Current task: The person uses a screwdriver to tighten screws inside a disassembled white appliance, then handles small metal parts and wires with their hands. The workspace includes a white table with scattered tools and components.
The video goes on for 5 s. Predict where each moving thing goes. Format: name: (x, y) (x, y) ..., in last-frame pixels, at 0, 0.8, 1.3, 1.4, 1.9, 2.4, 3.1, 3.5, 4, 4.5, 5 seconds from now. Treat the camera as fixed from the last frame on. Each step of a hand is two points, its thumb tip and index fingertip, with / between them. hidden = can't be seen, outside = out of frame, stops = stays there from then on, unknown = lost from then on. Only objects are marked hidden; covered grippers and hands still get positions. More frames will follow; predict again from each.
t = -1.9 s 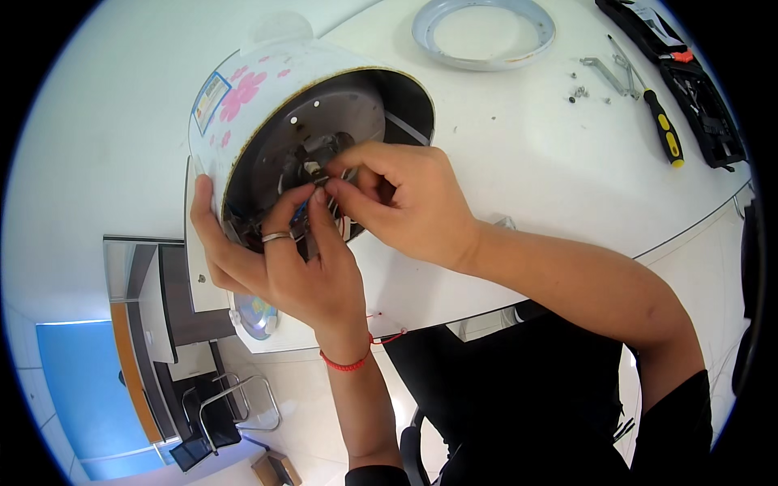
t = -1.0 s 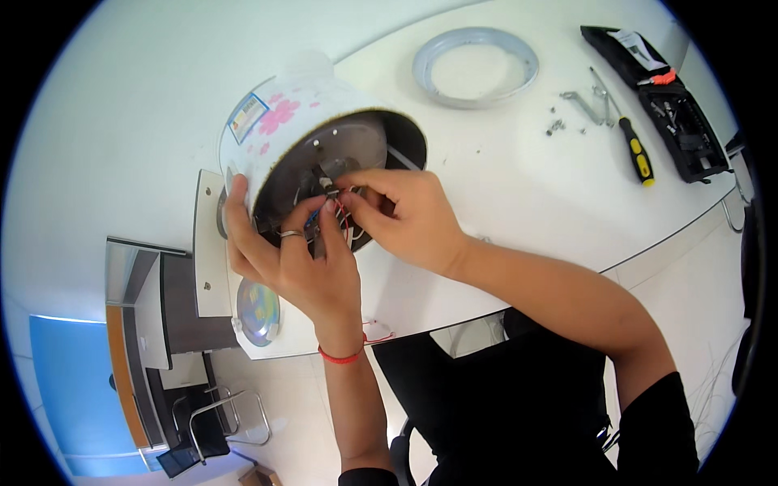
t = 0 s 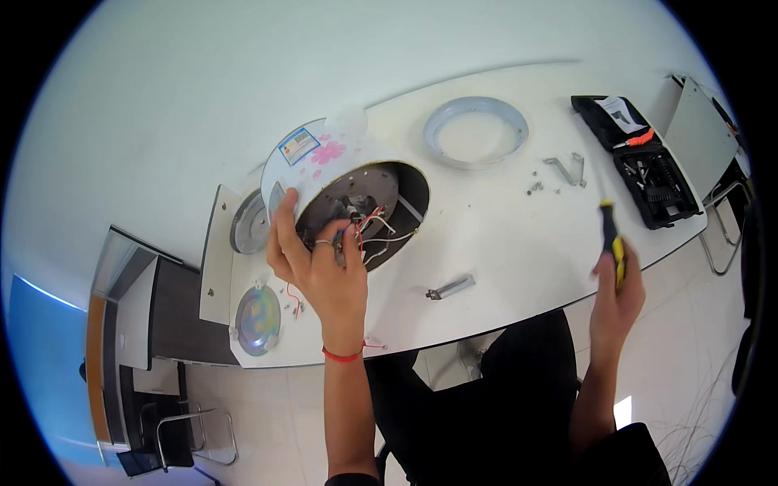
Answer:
black and yellow screwdriver: (609, 222) (434, 303) (424, 311) (424, 311) (423, 311) (424, 308) (415, 317) (414, 319) (414, 321) (409, 326) (407, 325)
right hand: (606, 255)/(612, 238) (453, 351)/(463, 320) (433, 361)/(449, 319) (435, 360)/(450, 322) (435, 358)/(451, 319) (443, 360)/(451, 314) (435, 366)/(429, 323) (431, 370)/(423, 330) (430, 371)/(425, 329) (423, 378)/(417, 339) (421, 374)/(416, 334)

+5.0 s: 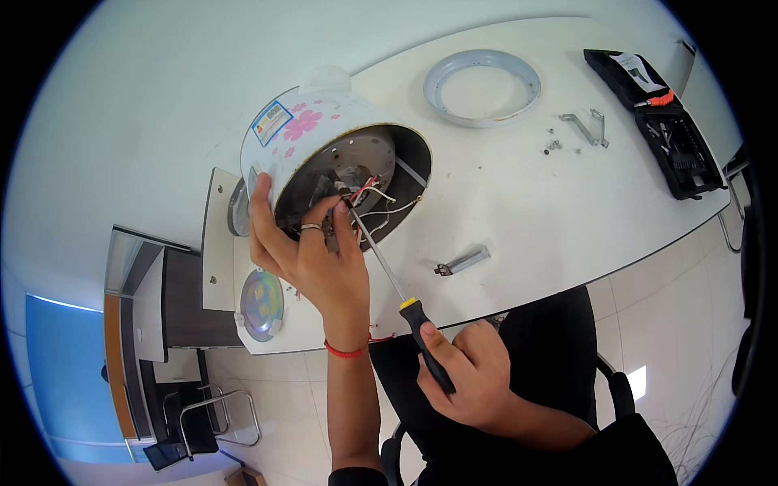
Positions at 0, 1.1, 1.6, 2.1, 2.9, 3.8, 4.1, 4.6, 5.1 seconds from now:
black and yellow screwdriver: (411, 309) (415, 302) (414, 301) (419, 298) (422, 296) stops
right hand: (429, 360)/(420, 320) (426, 365)/(447, 321) (423, 361)/(440, 319) (430, 360)/(459, 327) (433, 344)/(459, 306) (436, 354)/(458, 300) (446, 337)/(467, 298) (438, 347)/(459, 306) (439, 356)/(460, 303)

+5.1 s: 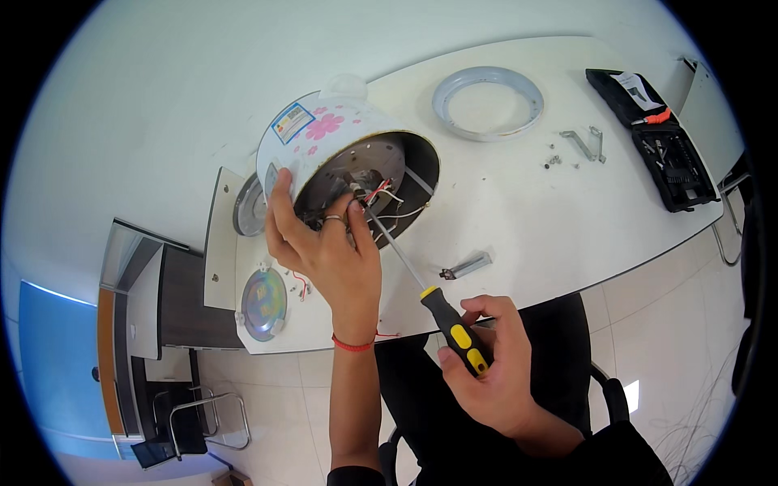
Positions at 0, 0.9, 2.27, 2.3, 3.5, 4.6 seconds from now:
white rice cooker body with pink flowers: (348, 174) (348, 172) (335, 168) stops
black and yellow screwdriver: (432, 296) (427, 293) (438, 282) (437, 282) (428, 291) (427, 287)
left hand: (352, 207)/(346, 203) (353, 208)/(346, 201) (343, 228)/(335, 206) (343, 229)/(335, 207) (355, 227)/(342, 205) (346, 230)/(328, 207)
right hand: (443, 355)/(464, 305) (437, 353)/(457, 311) (456, 332)/(472, 299) (455, 332)/(472, 299) (443, 341)/(457, 310) (451, 340)/(452, 308)

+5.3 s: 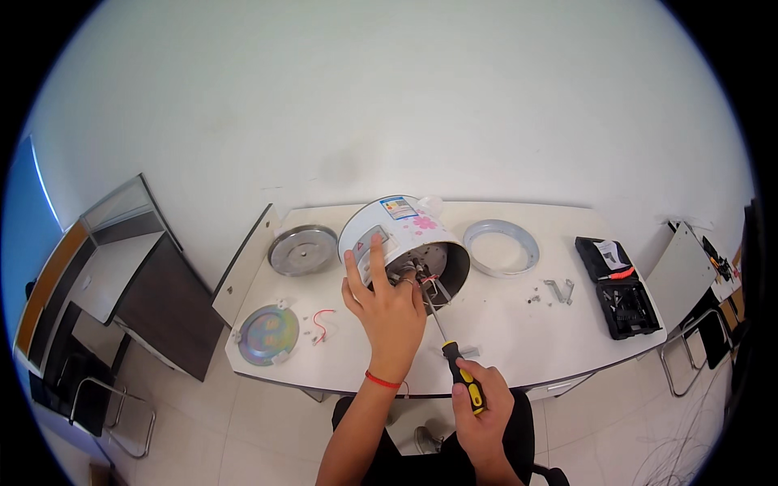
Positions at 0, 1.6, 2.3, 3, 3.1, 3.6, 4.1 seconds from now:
right hand: (455, 386)/(462, 362) (458, 385)/(476, 367) (458, 388)/(476, 366) (456, 391)/(474, 365) (458, 390)/(477, 364) (451, 389)/(474, 362) (451, 397)/(469, 371)

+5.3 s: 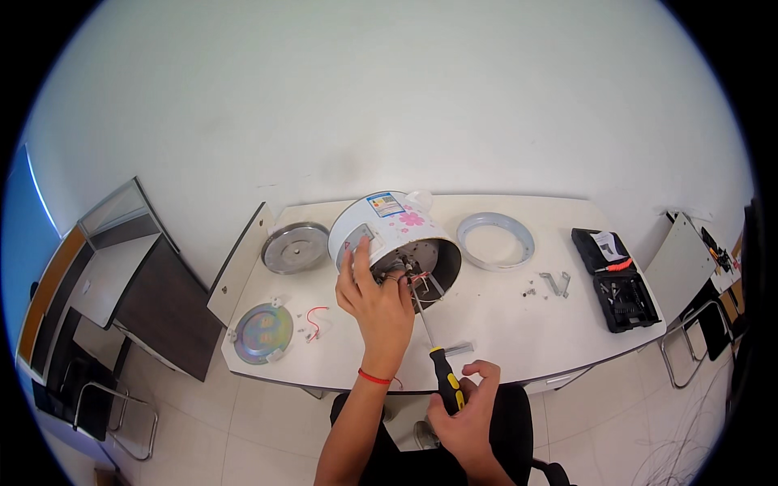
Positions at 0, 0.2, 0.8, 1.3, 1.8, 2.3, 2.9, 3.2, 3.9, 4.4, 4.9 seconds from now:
right hand: (437, 393)/(463, 368) (455, 388)/(470, 370) (449, 392)/(478, 366) (447, 393)/(474, 369) (453, 388)/(475, 376) (452, 391)/(480, 376) (456, 387)/(484, 370) (458, 386)/(483, 372) (452, 388)/(478, 372) (457, 385)/(470, 378) (449, 394)/(475, 375)

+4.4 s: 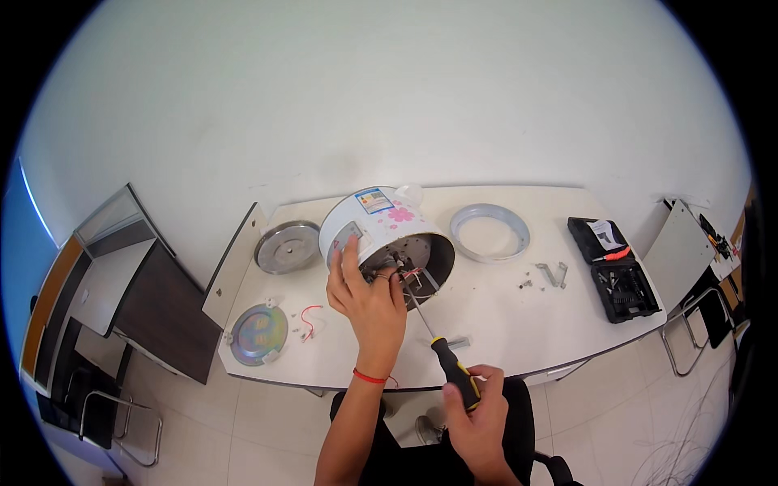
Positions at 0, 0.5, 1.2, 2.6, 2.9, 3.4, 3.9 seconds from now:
black and yellow screwdriver: (438, 343) (437, 345) (436, 346) (446, 346) (447, 357) stops
right hand: (453, 383)/(467, 374) (446, 392)/(472, 372) (443, 393)/(472, 373) (461, 386)/(474, 369) (470, 386)/(460, 383) (445, 400)/(460, 375) (442, 400)/(463, 367)

